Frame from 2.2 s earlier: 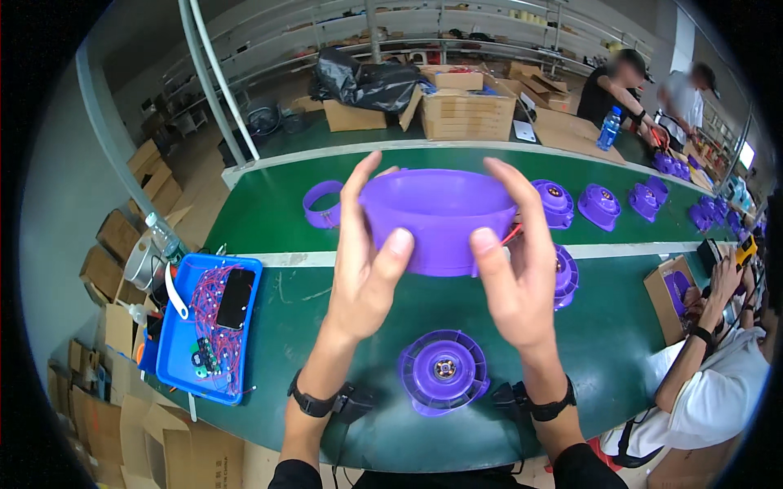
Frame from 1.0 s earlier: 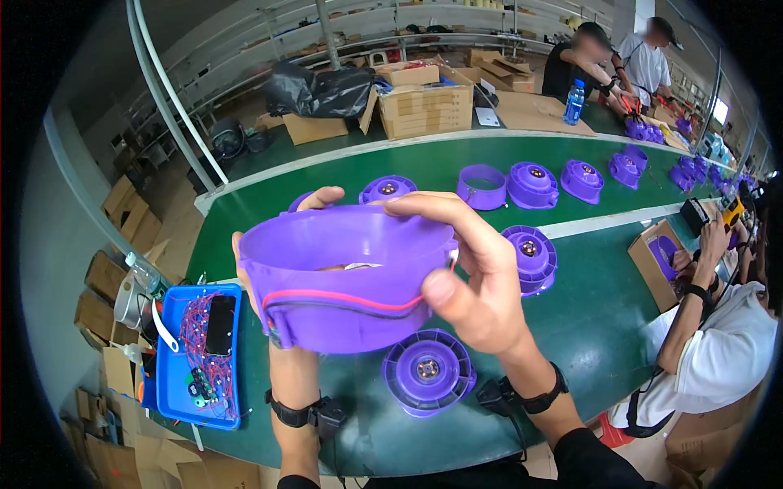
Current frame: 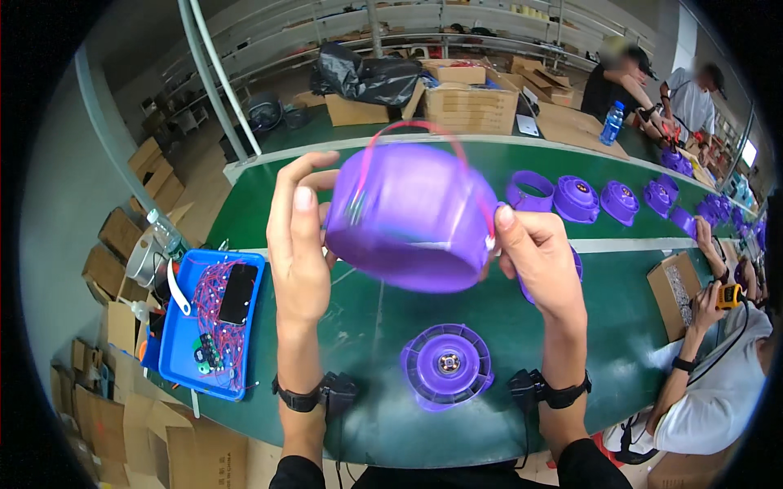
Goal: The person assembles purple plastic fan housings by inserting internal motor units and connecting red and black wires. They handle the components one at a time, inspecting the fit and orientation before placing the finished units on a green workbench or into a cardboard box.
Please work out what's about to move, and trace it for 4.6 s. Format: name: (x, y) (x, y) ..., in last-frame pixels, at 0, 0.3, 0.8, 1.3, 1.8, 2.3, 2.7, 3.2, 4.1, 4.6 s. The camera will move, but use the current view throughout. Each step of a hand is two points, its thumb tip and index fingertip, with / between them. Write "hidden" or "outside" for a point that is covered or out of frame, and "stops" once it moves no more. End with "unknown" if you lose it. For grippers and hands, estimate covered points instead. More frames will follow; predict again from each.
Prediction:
purple ring with wires: (410, 218) (400, 265) (279, 214) (263, 209) stops
purple motor base: (448, 366) (448, 366) (448, 366) (448, 366) (397, 286) (310, 212) stops
left hand: (302, 181)/(333, 158) (362, 224)/(365, 195) (270, 223)/(271, 226) (441, 306)/(447, 297) (365, 266)/(369, 258) (298, 232)/(291, 224) (320, 253)/(323, 239) (328, 422)/(326, 398) (257, 467)/(261, 464) outside
right hand: (507, 202)/(471, 243) (504, 213)/(489, 252) (477, 230)/(467, 237) (481, 239)/(472, 244) (483, 238)/(471, 244) (466, 256)/(460, 254) (464, 255)/(457, 255) (459, 262)/(451, 256) (272, 414)/(285, 413) outside

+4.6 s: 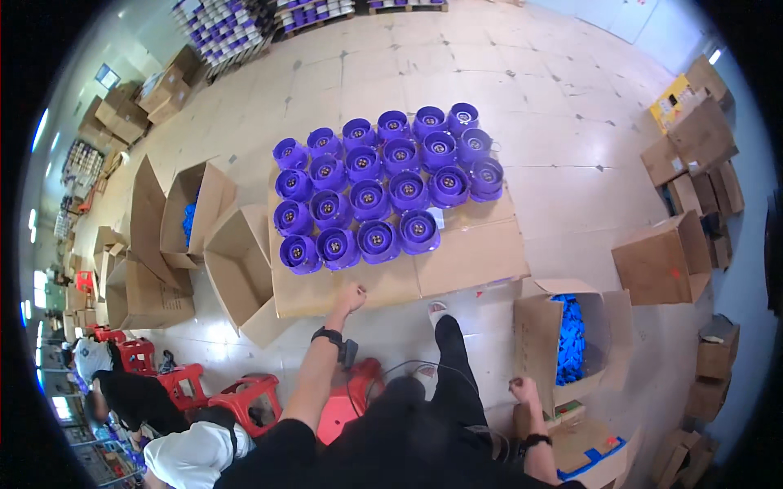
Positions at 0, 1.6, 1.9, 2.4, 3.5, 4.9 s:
pair of purple fan housings: hidden (383, 258) (357, 342) outside hidden hidden
pair of purple fan housings: hidden (422, 226) (429, 251) outside hidden hidden
left hand: (364, 294)/(364, 288) (390, 271)/(390, 268) (372, 351)/(360, 336) outside (286, 366)/(273, 355) (305, 289)/(305, 288)
right hand: (509, 384)/(509, 382) (433, 231)/(425, 228) (438, 247)/(426, 243) outside (334, 257)/(327, 237) (372, 241)/(367, 239)

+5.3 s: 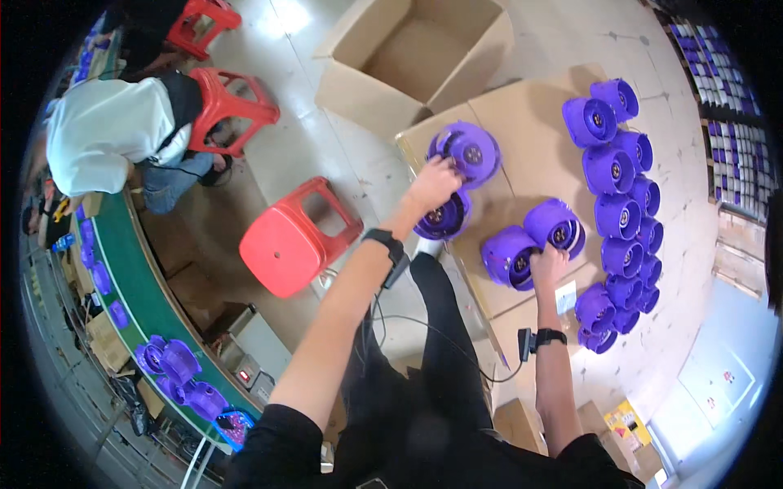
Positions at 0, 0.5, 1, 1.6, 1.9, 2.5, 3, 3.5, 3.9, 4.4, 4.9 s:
pair of purple fan housings: (453, 180) (454, 175) (456, 172) (165, 318) (151, 298) (143, 312) stops
pair of purple fan housings: (533, 243) (532, 247) (531, 245) (419, 234) (179, 257) (136, 290) hidden hidden hidden hidden hidden
purple motor base: hidden hidden hidden (378, 283) (378, 283) (378, 283) (378, 283) (382, 278) (360, 277) (388, 281) (393, 273)
purple ring with wires: hidden (436, 221) (448, 222) (191, 321) (169, 293) (147, 330) stops
left hand: (451, 187)/(459, 181) (440, 206)/(458, 183) (449, 194)/(455, 185) (170, 320)/(159, 317) (155, 303)/(154, 300) (194, 351)/(190, 344) (385, 301)/(380, 290) (387, 292)/(385, 281) (340, 298)/(345, 292) (390, 289)/(379, 267) (393, 280)/(375, 271)
right hand: (542, 256)/(544, 248) (537, 258)/(540, 251) (539, 254)/(542, 247) (423, 244)/(423, 231) (180, 266)/(170, 262) (132, 287)/(120, 295) (429, 296)/(426, 294) (424, 292)/(421, 291) (448, 254)/(448, 257) (420, 296)/(417, 296) (413, 297)/(410, 296)

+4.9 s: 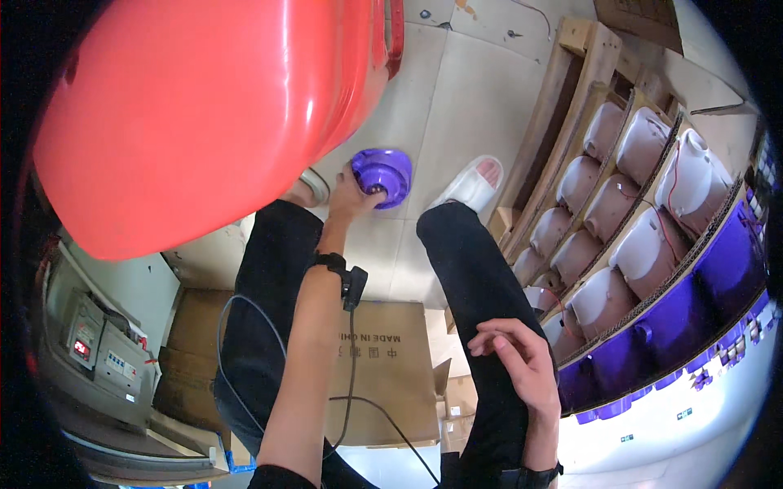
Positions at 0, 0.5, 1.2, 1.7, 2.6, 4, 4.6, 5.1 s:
purple motor base: (380, 177) (509, 280) hidden hidden hidden hidden hidden hidden
left hand: (378, 193)/(349, 159) (456, 308)/(481, 220) unknown
right hand: (495, 339)/(481, 327) (557, 305)/(510, 284) unknown

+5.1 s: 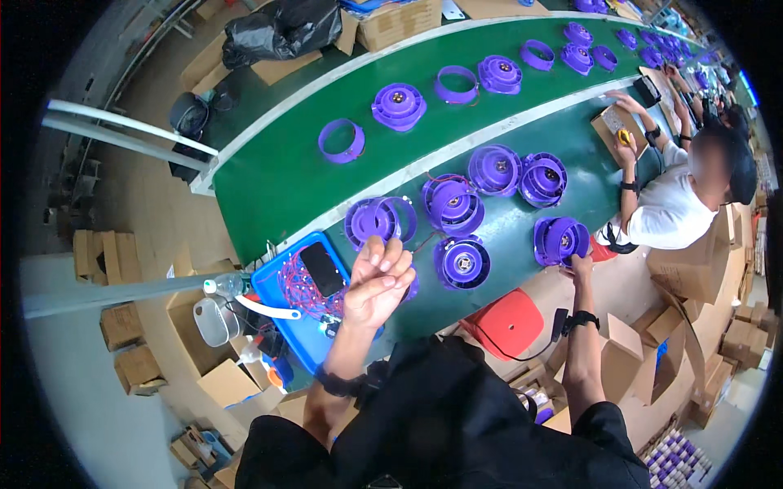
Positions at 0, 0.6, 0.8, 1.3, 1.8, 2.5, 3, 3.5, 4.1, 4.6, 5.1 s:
purple motor base: (560, 241) (575, 257) (537, 239) (333, 208) (302, 169) (302, 169) (302, 169) hidden hidden hidden hidden
purple ring with wires: (558, 241) (574, 264) (546, 259) (407, 217) (396, 267) (261, 201) (290, 220) hidden hidden hidden hidden
left hand: (393, 280)/(375, 260) (370, 268)/(365, 261) (402, 261)/(398, 230) (302, 205)/(311, 200) (335, 188)/(339, 177) (257, 210)/(254, 213) (380, 252)/(381, 241) (497, 376)/(502, 380) (503, 407)/(500, 402) (516, 434)/(513, 434) (503, 461)/(502, 457)
right hand: (572, 258)/(570, 255) (591, 270)/(593, 265) (564, 251)/(561, 233) (431, 204)/(427, 197) (432, 263)/(429, 252) (511, 296)/(503, 284) (528, 381)/(526, 372) (451, 461)/(453, 456) (383, 447)/(382, 442) outside outside

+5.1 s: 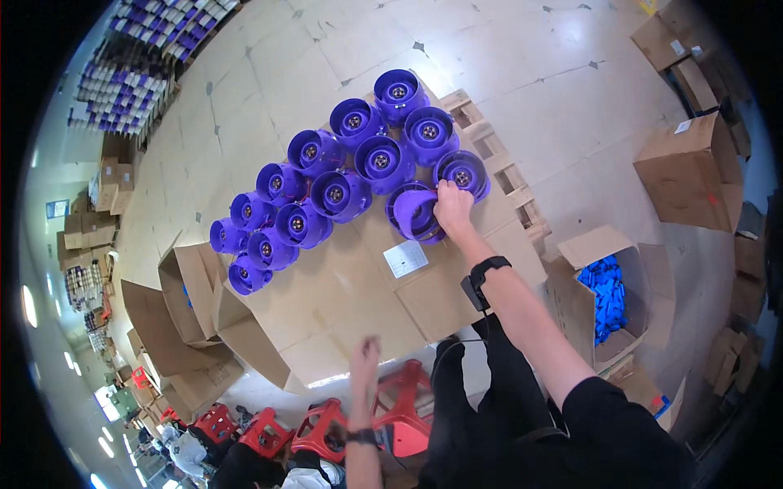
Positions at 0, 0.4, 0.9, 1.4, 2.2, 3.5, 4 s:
pair of purple fan housings: (438, 196) (436, 196) (460, 236) (454, 223) (438, 226) (491, 289) (398, 446)
pair of purple fan housings: (407, 149) (407, 149) (409, 161) (416, 169) (422, 168) (374, 322) (400, 483)
left hand: (374, 342)/(377, 340) (380, 151)/(403, 136) (395, 156)/(405, 155) (410, 161)/(416, 163) (412, 164)/(417, 160) (372, 340)/(369, 320) (414, 487)/(399, 485)
right hand: (442, 198)/(442, 189) (434, 202)/(434, 200) (458, 251)/(457, 249) (454, 234)/(457, 231) (439, 233)/(441, 222) (502, 290)/(497, 285) (396, 450)/(387, 446)

